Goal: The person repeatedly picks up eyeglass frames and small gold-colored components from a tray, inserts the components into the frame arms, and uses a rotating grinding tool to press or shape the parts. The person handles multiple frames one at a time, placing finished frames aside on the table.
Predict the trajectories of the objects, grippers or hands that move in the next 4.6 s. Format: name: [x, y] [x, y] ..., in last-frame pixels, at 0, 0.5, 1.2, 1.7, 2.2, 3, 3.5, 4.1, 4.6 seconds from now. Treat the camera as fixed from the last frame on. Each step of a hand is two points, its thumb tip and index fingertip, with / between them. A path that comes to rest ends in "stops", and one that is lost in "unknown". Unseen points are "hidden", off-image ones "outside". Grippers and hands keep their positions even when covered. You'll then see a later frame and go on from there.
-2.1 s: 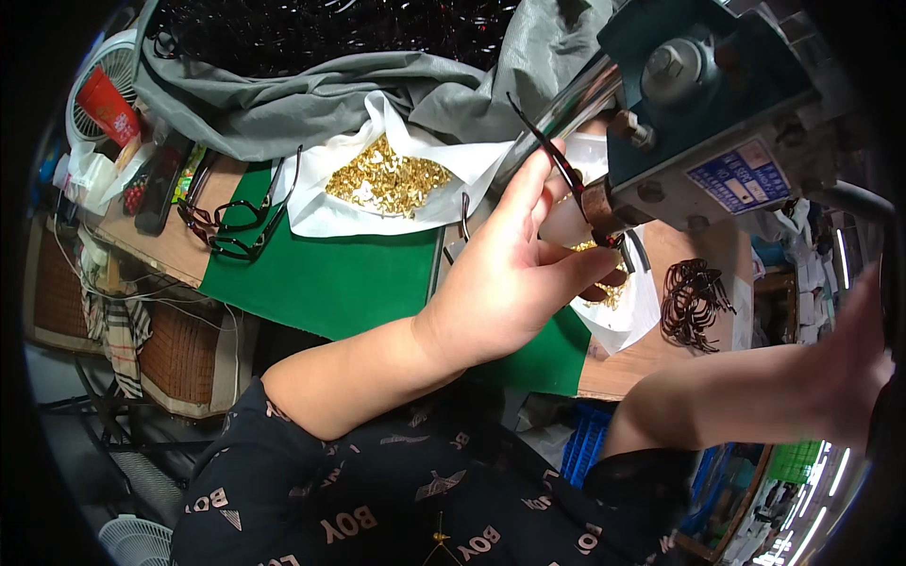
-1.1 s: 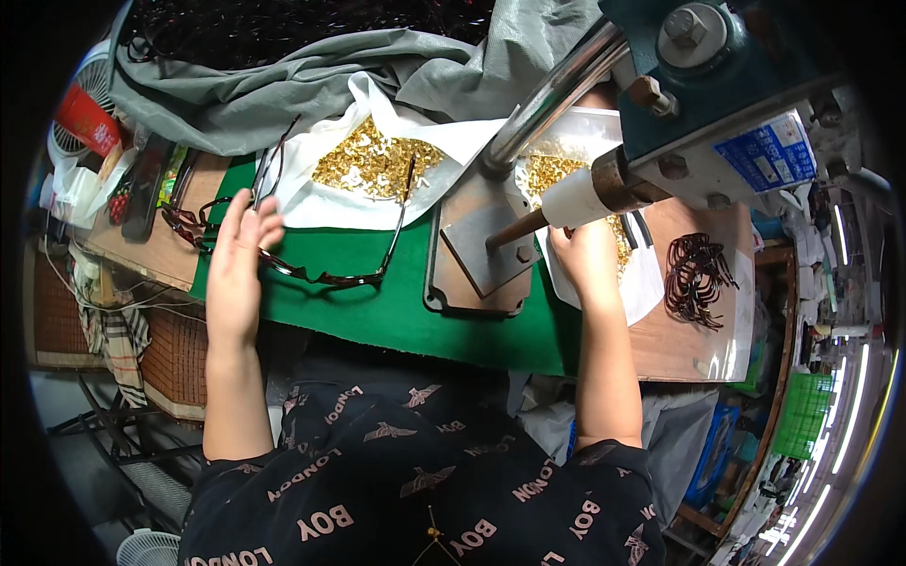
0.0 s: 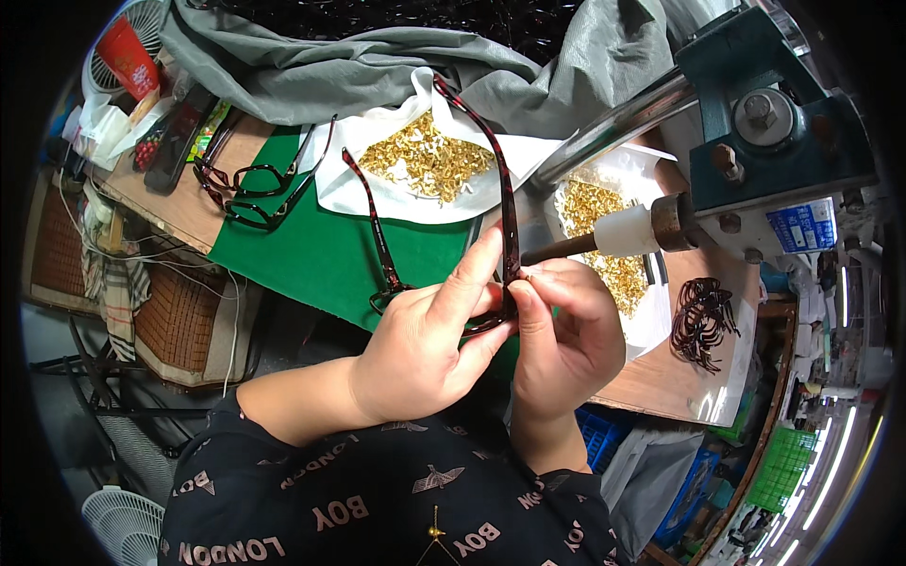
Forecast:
dark tortoiseshell eyeglass frame: [453, 276] [407, 229] [417, 285] [453, 316] [483, 327] [615, 228] [538, 226] [232, 248] [252, 208]
small gold component: [521, 275] hidden hidden [501, 353] [512, 373] hidden hidden hidden hidden
left hand: [487, 329]/[490, 220] [473, 242]/[439, 155] [453, 329]/[463, 225] [485, 381]/[518, 276] [498, 398]/[553, 298] [641, 280]/[638, 186] [605, 287]/[578, 177] [281, 263]/[269, 277] [328, 9]/outside
right hand: [502, 289]/[533, 281] [532, 273]/[537, 255] [489, 353]/[493, 348] [491, 363]/[510, 346] [508, 382]/[504, 353] unknown

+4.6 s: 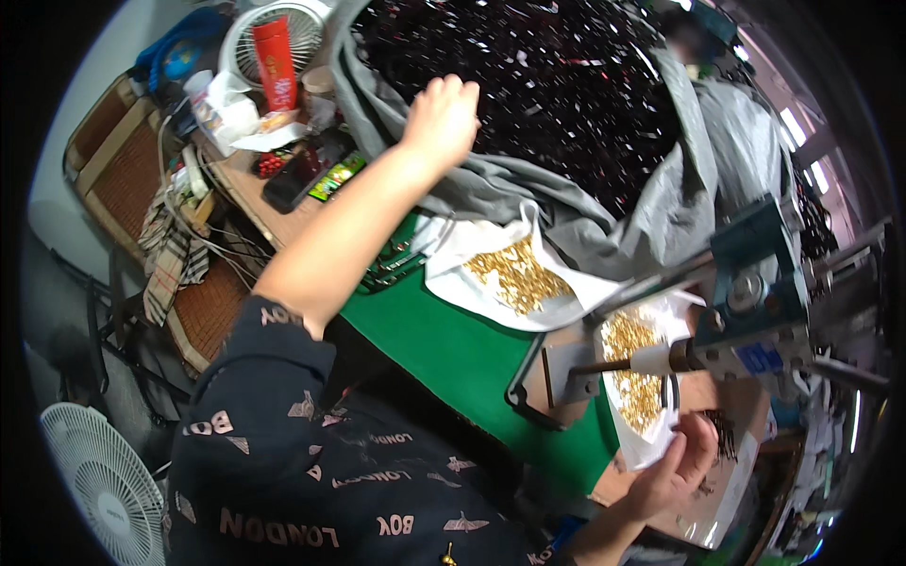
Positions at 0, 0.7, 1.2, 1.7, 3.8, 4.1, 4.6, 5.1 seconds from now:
dark tortoiseshell eyeglass frame: hidden [374, 256] [437, 261] [518, 374] [638, 333] [469, 341] [460, 334] [498, 367]
left hand: [475, 122]/[473, 103] [442, 117]/[463, 75] [430, 336]/[454, 257] [526, 429]/[556, 379] [633, 356]/[648, 334] [439, 262]/[465, 276] [497, 363]/[512, 316] [502, 408]/[539, 358]
right hand: [677, 441]/[693, 423] [507, 298]/[507, 294] [533, 346]/[535, 338] [551, 420]/[560, 412] unknown

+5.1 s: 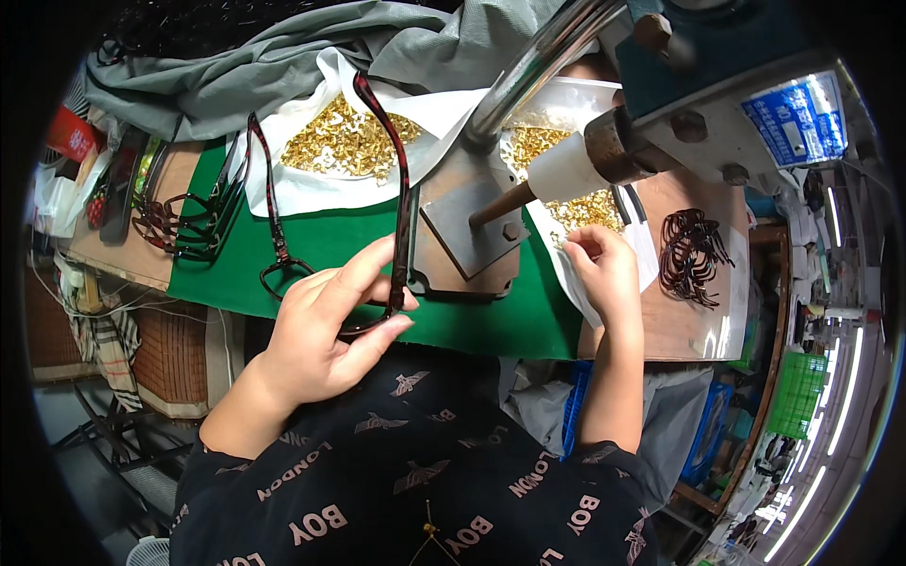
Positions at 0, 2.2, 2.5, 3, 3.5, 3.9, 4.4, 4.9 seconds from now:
dark tortoiseshell eyeglass frame: [347, 276] [374, 265] [190, 264] stops
dark tortoiseshell eyeglass frame: hidden hidden hidden hidden [145, 144] [97, 324] [252, 203] [354, 234]
small gold component: hidden hidden hidden hidden hidden hidden [369, 178] [411, 232]
left hand: [393, 318]/[396, 235] [480, 262]/[423, 138] [228, 280]/[215, 229] [179, 35]/[180, 24] [114, 78]/[121, 38] unknown

